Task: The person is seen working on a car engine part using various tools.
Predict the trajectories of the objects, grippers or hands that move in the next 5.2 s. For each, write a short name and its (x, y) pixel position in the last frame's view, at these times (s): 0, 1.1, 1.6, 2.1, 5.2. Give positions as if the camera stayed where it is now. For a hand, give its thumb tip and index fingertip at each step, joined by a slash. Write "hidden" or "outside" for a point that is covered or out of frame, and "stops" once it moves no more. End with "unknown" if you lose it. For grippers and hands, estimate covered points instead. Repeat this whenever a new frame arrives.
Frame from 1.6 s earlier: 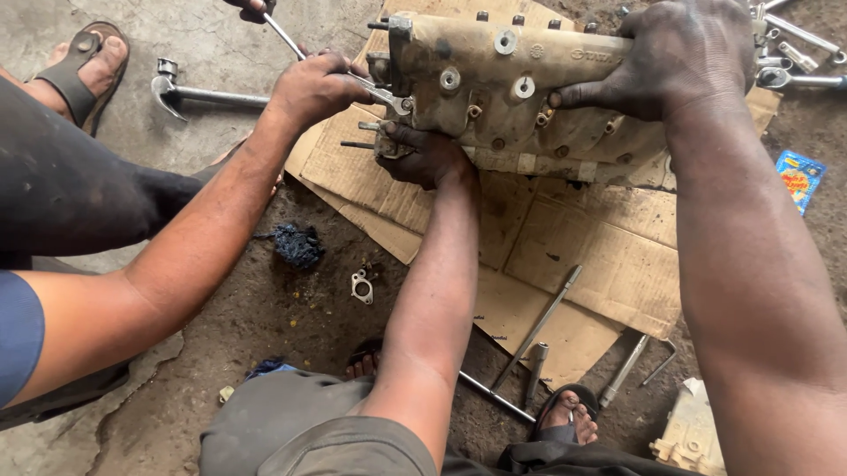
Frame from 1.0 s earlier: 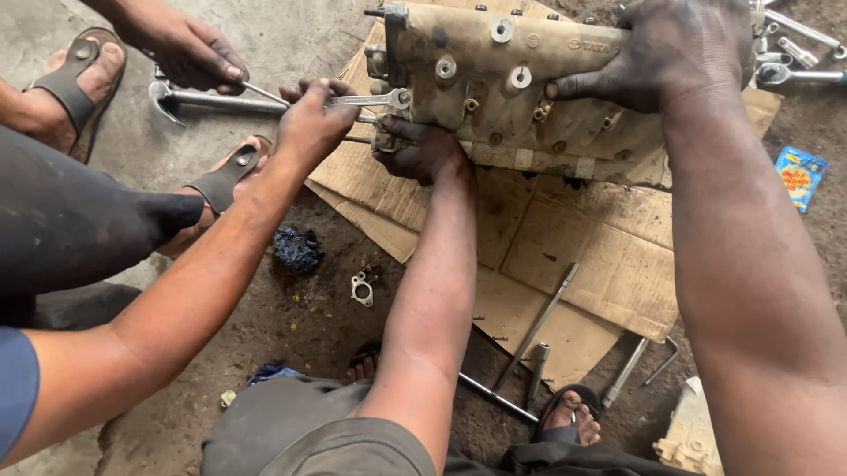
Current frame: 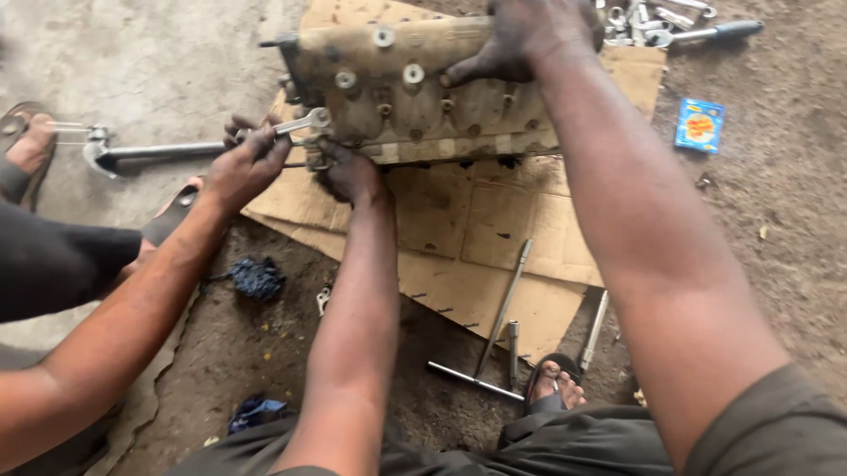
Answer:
metal cylinder head with intake manifold: (443, 90) (460, 98) (451, 93) (471, 78) (435, 61)
silver open-ended spanner: (283, 128) hidden hidden hidden (372, 182)
left hand: (334, 139)/(325, 164) (427, 45)/(380, 14) (427, 37)/outside (438, 39)/outside (381, 207)/(371, 190)
right hand: (448, 93)/(503, 28) (492, 100)/(494, 11) (485, 86)/outside (562, 123)/(561, 114) (446, 14)/(459, 25)

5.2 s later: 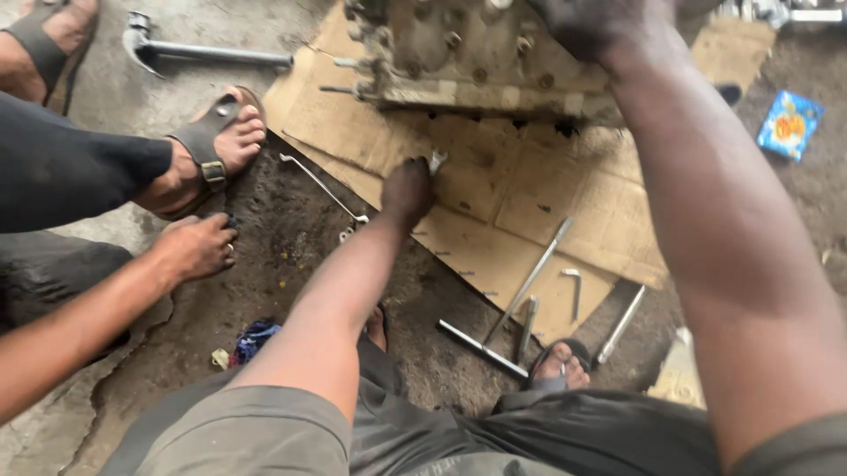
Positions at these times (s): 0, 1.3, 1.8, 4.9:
metal cylinder head with intake manifold: (529, 46) (551, 35) (551, 25) hidden
silver open-ended spanner: (429, 172) (356, 68) hidden hidden
left hand: (430, 191)/(423, 171) (377, 66)/(377, 66) (385, 34)/(389, 40) (402, 57)/(399, 56)
right hand: outside/(569, 8) outside outside unknown

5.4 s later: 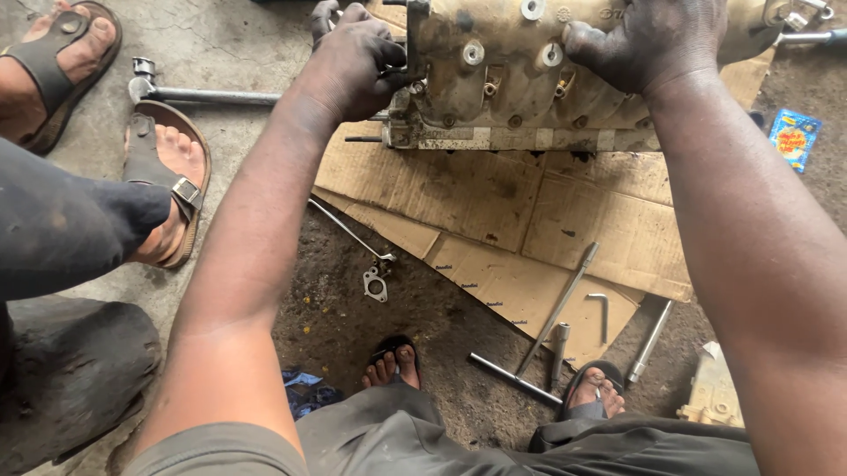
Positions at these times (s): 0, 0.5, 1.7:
metal cylinder head with intake manifold: hidden (578, 73) (581, 91)
left hand: (409, 75)/(403, 68) (411, 78)/(405, 72) (405, 105)/(399, 119)

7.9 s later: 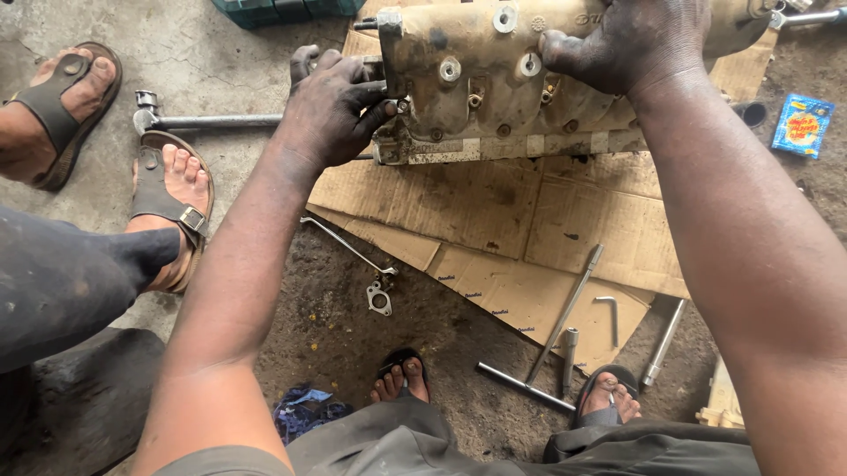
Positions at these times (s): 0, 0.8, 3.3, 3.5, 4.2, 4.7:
silver open-ended spanner: (347, 79) hidden (364, 86) hidden hidden hidden
left hand: (402, 106)/(387, 104) (398, 108)/(371, 105) (402, 108)/(360, 93) (390, 89)/(352, 99) (390, 97)/(352, 129) (402, 100)/(365, 104)

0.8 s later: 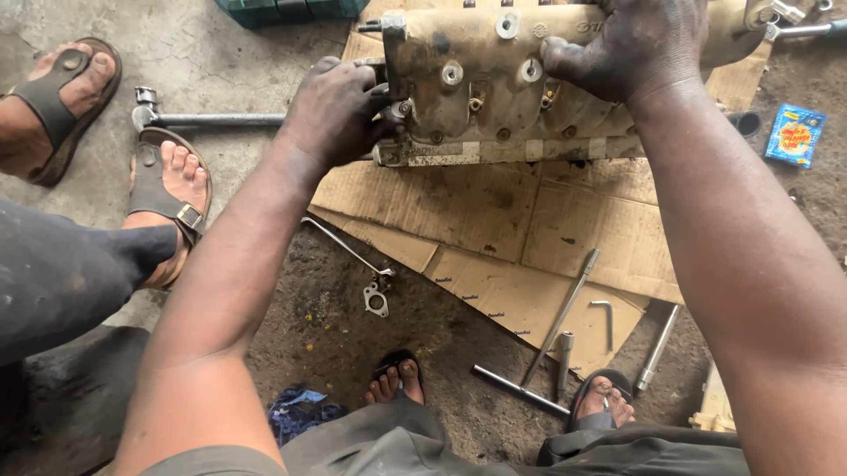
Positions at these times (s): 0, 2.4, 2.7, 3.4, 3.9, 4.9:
left hand: (398, 109)/(370, 105) (402, 109)/(360, 94) (390, 90)/(352, 99) (390, 98)/(351, 129) (402, 101)/(364, 104) (404, 100)/(367, 115)

